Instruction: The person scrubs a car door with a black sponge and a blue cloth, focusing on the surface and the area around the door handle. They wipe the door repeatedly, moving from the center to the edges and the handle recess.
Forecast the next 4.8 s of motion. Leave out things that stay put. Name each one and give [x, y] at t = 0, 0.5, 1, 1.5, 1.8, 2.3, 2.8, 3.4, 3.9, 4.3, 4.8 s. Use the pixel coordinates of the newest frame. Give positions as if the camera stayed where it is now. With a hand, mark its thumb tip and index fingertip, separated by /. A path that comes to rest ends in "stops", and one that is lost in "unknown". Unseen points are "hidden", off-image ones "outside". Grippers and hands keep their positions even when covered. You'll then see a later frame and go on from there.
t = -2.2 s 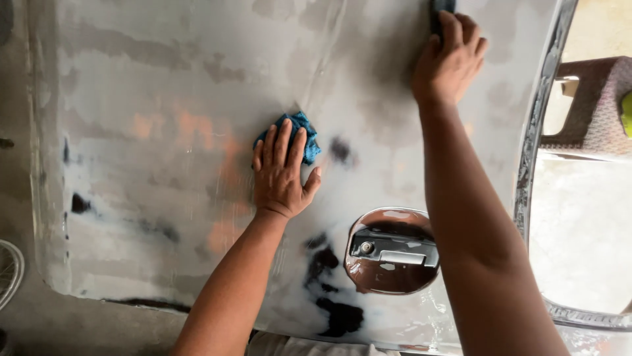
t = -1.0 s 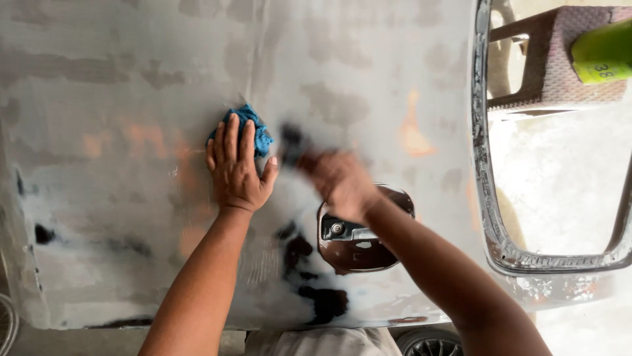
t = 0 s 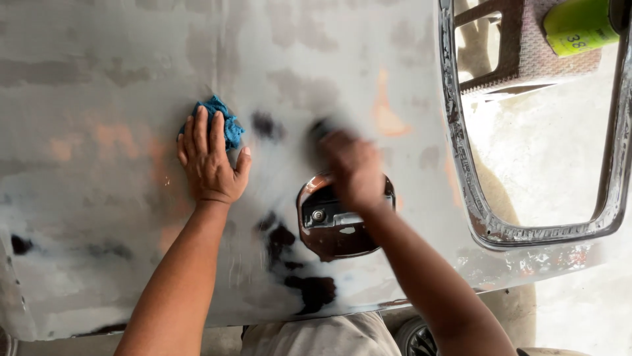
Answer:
black sanding sponge: [324, 135] [342, 122] [435, 125] [291, 251] [379, 235] [370, 233] [376, 240] [374, 246] [381, 234] [323, 242] [327, 253]
blue cloth: [216, 123] [214, 122] [217, 122] [225, 197] [232, 269] [233, 292] [313, 282] [265, 279] [266, 274] [265, 273] [299, 272]
left hand: [246, 146]/[216, 112] [245, 144]/[215, 110] [246, 144]/[216, 110] [249, 222]/[230, 189] [255, 294]/[241, 262] [261, 316]/[245, 284] [344, 302]/[323, 273] [289, 299]/[268, 270] [291, 294]/[269, 265] [292, 293]/[269, 265] [323, 294]/[307, 263]
right hand: [343, 156]/[333, 139] [350, 155]/[346, 132] [425, 142]/[429, 122] [302, 268]/[288, 248] [372, 253]/[369, 235] [363, 255]/[357, 235] [375, 269]/[371, 241] [366, 282]/[368, 241] [384, 264]/[372, 235] [330, 273]/[324, 240] [340, 283]/[330, 256]

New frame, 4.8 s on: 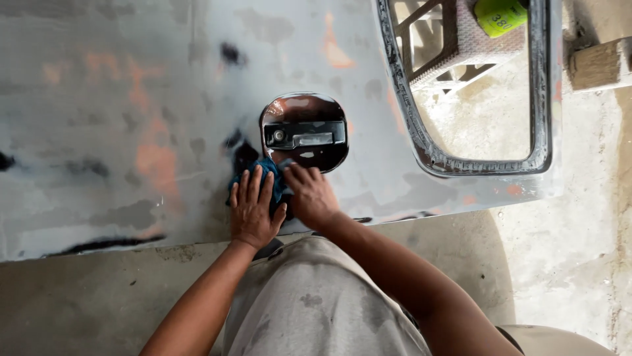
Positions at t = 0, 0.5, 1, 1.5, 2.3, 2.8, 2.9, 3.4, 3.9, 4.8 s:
black sanding sponge: [287, 167] [357, 169] [265, 167] [288, 167] [284, 163] [303, 168] [278, 157] [289, 162] [314, 166] [324, 155]
blue cloth: [262, 180] [316, 194] [312, 199] [388, 151] [390, 151] [388, 150] [389, 150] [389, 149] [387, 148] [393, 152]
left hand: [284, 203]/[269, 171] [330, 217]/[326, 184] [279, 174]/[277, 169] [282, 176]/[286, 159] [283, 179]/[287, 169] [290, 183]/[296, 168] [280, 178]/[285, 165] [286, 183]/[292, 166] [303, 185]/[307, 167] [325, 176]/[319, 155]
right hand: [300, 196]/[290, 170] [366, 180]/[354, 161] [311, 209]/[313, 184] [374, 170]/[383, 144] [372, 172]/[382, 145] [372, 172]/[382, 145] [372, 172]/[382, 145] [372, 172]/[383, 145] [376, 174]/[385, 146] [390, 183]/[388, 150]

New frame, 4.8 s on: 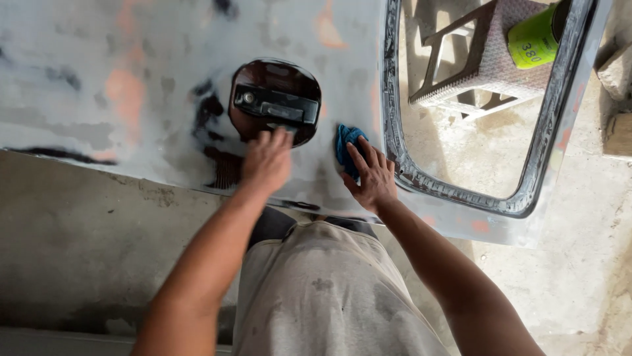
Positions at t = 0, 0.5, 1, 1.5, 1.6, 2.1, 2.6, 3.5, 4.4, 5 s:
black sanding sponge: [284, 132] [241, 123] [217, 117] [240, 120] [262, 132] [291, 138] [296, 134] [290, 130] [273, 133] [239, 122]
left hand: [279, 153]/[280, 131] [243, 145]/[246, 128] [220, 141]/[222, 124] [246, 145]/[245, 126] [265, 151]/[264, 133] [290, 158]/[294, 136] [294, 157]/[300, 136] [289, 151]/[289, 130] [273, 149]/[276, 134] [243, 146]/[248, 130]

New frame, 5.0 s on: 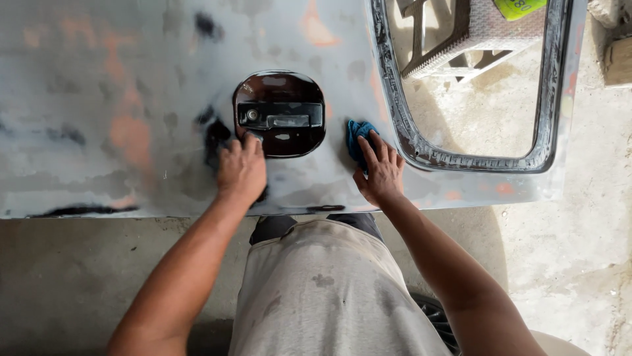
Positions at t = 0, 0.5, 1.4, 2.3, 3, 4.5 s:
black sanding sponge: [253, 138] [249, 136] [300, 146] [316, 139] [286, 140] [269, 145]
left hand: [262, 161]/[263, 144] [250, 159]/[253, 141] [294, 166]/[295, 145] [318, 163]/[317, 139] [287, 157]/[288, 141] [271, 163]/[271, 147]

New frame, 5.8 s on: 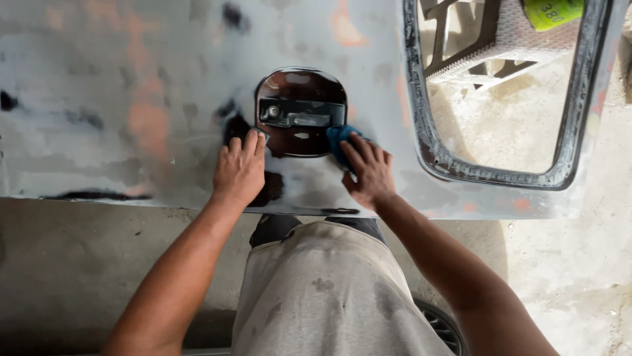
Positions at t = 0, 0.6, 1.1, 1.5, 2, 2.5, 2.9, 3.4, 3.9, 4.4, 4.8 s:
black sanding sponge: [261, 137] [232, 140] [233, 107] [251, 92] [322, 80] [329, 78] [335, 84] [329, 86] [318, 85] [327, 71] [329, 76]
blue cloth: [345, 141] [336, 140] [319, 70] [337, 77] [391, 93] stops
left hand: [254, 158]/[256, 134] [234, 167]/[233, 137] [237, 116]/[220, 89] [249, 97]/[246, 79] [312, 82]/[311, 73] [320, 82]/[319, 70] [322, 88]/[323, 76] [320, 91]/[321, 81] [309, 89]/[309, 83] [324, 79]/[323, 70] [326, 82]/[325, 74]
right hand: [345, 175]/[345, 137] [334, 161]/[337, 136] [309, 96]/[311, 73] [342, 99]/[337, 83] [376, 112]/[396, 93] stops

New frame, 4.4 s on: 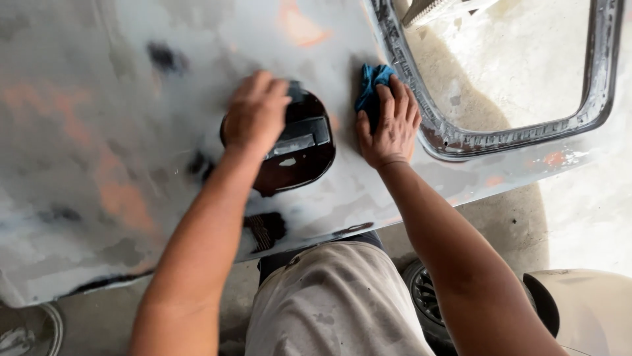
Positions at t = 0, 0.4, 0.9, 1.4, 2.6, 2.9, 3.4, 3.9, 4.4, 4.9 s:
black sanding sponge: [290, 92] [295, 96] [305, 103] [302, 87] [256, 96] [249, 104] [238, 106] [238, 119] [231, 118] [229, 119]
blue cloth: [375, 87] [372, 85] [372, 86] [375, 86] [372, 86] [372, 88] [371, 88] [313, 89] [309, 83] [312, 83]
left hand: [290, 102]/[286, 92] [294, 103]/[289, 95] [299, 105]/[296, 97] [303, 101]/[299, 91] [258, 112]/[253, 106] [245, 115]/[242, 111] [231, 117]/[228, 113] [225, 121]/[223, 117] [215, 119]/[218, 118] [218, 119]/[221, 119]
right hand: [360, 116]/[377, 84] [359, 116]/[377, 84] [360, 116]/[377, 85] [360, 116]/[378, 84] [360, 115]/[377, 85] [359, 116]/[376, 86] [359, 115]/[376, 85] [315, 118]/[313, 86] [303, 124]/[306, 81] [303, 123]/[307, 81]

